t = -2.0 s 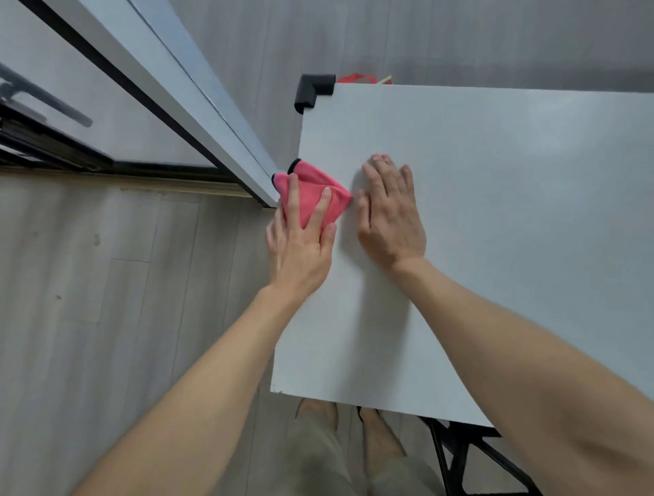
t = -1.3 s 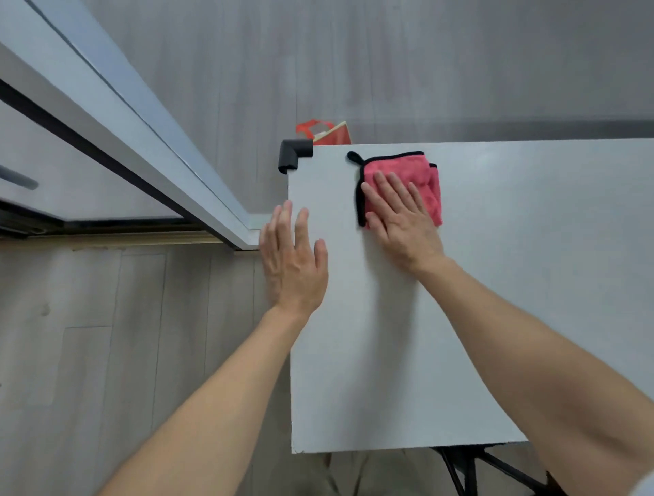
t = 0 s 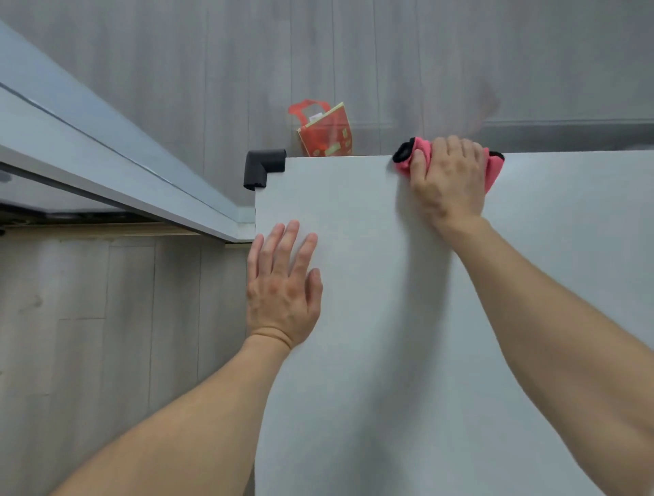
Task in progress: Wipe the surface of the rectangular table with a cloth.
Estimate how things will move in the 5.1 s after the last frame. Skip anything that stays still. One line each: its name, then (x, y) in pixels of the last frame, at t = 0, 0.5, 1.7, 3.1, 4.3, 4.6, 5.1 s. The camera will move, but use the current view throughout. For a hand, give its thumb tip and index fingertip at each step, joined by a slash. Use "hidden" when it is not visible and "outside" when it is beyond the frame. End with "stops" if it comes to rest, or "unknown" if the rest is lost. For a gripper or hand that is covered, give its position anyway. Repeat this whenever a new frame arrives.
pink cloth with black trim: (449, 163) (456, 169) (318, 163) (541, 165) (626, 156) (572, 161) (557, 164)
left hand: (311, 263)/(306, 229) (310, 263)/(306, 228) (307, 264)/(304, 229) (309, 262)/(305, 229) (475, 235)/(467, 199) stops
right hand: (422, 149)/(436, 163) (432, 159)/(449, 159) (287, 166)/(295, 168) (517, 157)/(522, 162) (598, 147)/(594, 162) (552, 160)/(550, 157) (537, 167)/(533, 153)

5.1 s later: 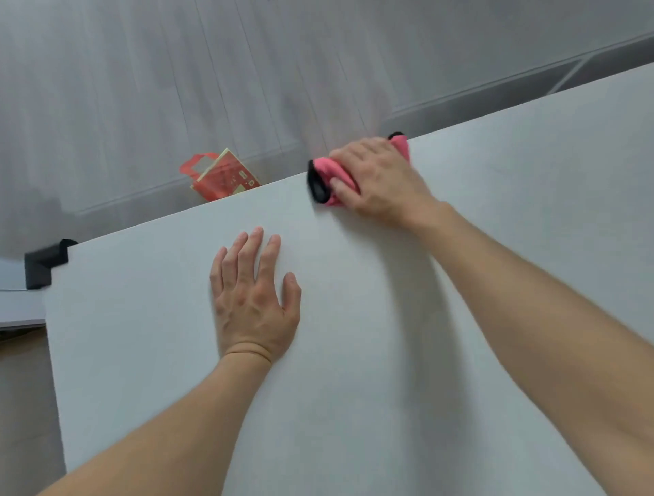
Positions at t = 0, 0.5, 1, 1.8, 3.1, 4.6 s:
pink cloth with black trim: (358, 169) (335, 177) (298, 188) (389, 267) outside hidden
right hand: (332, 180)/(338, 163) (314, 187)/(321, 174) (273, 203)/(278, 188) (408, 258)/(401, 269) outside outside

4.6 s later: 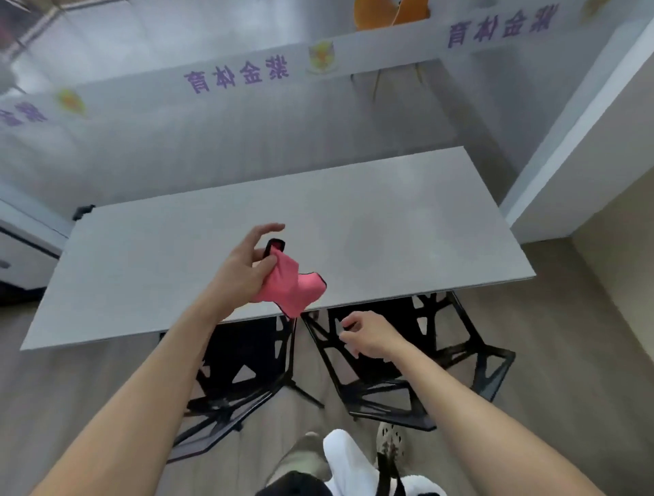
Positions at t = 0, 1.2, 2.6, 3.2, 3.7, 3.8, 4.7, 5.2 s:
pink cloth with black trim: (288, 284) (271, 232) (291, 224) (289, 208) (270, 186) (260, 188) (271, 185) (290, 180)
left hand: (272, 256)/(284, 227) (236, 180)/(251, 179) (259, 234)/(277, 219) (254, 236)/(252, 225) (254, 226)/(242, 213) stops
right hand: (341, 334)/(343, 327) (319, 233)/(321, 254) (299, 222)/(304, 217) (292, 212)/(293, 212) (259, 192)/(267, 181) (247, 190)/(259, 186) (260, 180)/(270, 187) (276, 178)/(286, 184)

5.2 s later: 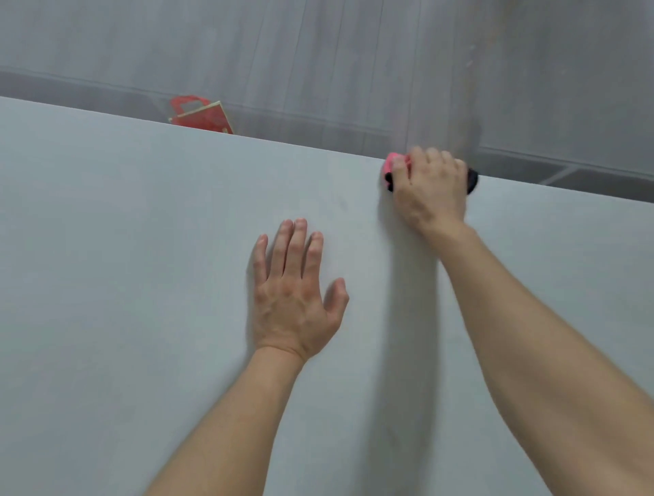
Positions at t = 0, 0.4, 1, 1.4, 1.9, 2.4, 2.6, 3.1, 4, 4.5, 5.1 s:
pink cloth with black trim: (429, 174) (458, 181) (531, 197) (317, 160) (406, 175) outside (531, 193) (653, 211) (641, 211) (590, 204) outside
left hand: (333, 274)/(307, 232) (333, 274)/(309, 231) (334, 272)/(314, 226) (333, 269)/(315, 226) (332, 272)/(317, 228) (423, 302)/(404, 268) (532, 308)/(506, 274) (554, 298)/(533, 261) (559, 298)/(536, 259) stops
right hand: (402, 161)/(413, 176) (434, 170)/(443, 177) (499, 183)/(507, 196) (290, 157)/(300, 148) (383, 164)/(391, 166) (645, 204)/(639, 217) (510, 189)/(505, 184) (633, 199)/(622, 204) (623, 199)/(614, 202) (577, 197)/(565, 185) outside/(642, 203)

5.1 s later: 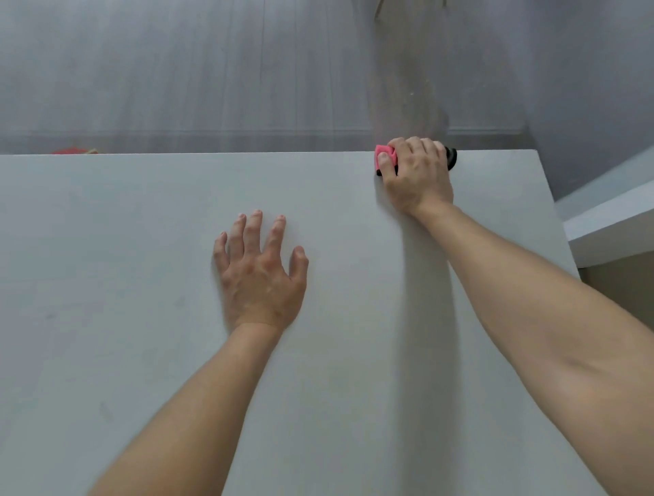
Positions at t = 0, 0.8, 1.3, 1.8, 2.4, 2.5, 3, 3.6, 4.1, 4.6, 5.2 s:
pink cloth with black trim: (413, 160) (406, 161) (346, 163) (408, 160) (402, 163) (355, 163) (424, 162) (518, 163) (433, 161) (551, 240) outside
left hand: (294, 245)/(274, 216) (325, 248)/(301, 223) (385, 245)/(373, 210) (384, 242)/(370, 210) (399, 240)/(370, 212) (399, 240)/(371, 212) (404, 240)/(372, 212) (403, 242)/(371, 213) (400, 243)/(369, 212) (399, 242)/(368, 215) (650, 476)/(592, 415)
right hand: (387, 153)/(394, 156) (386, 161)/(389, 156) (325, 166)/(327, 151) (384, 156)/(386, 158) (384, 160)/(385, 158) (336, 164)/(335, 153) (405, 158)/(409, 156) (502, 149)/(505, 162) (406, 149)/(408, 164) (565, 207)/(560, 229) outside

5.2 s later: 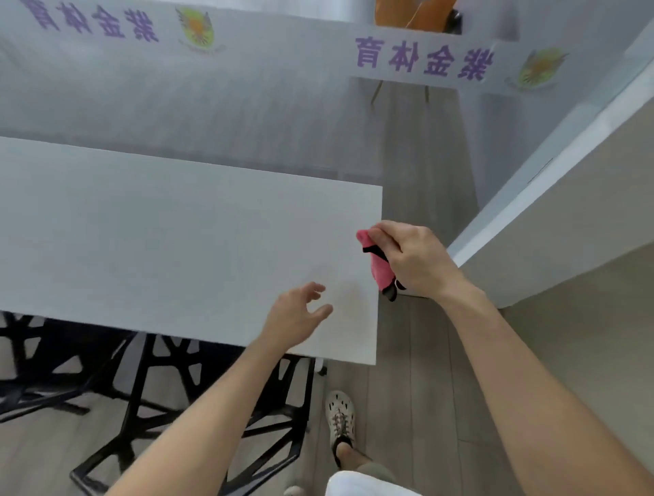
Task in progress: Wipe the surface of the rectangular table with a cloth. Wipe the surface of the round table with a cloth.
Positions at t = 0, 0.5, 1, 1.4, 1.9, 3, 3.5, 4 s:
pink cloth with black trim: (380, 262) (161, 471) outside hidden hidden hidden hidden hidden
left hand: (332, 306)/(325, 288) outside/(160, 474) outside unknown
right hand: (373, 227)/(373, 251) (176, 415)/(199, 400) outside unknown

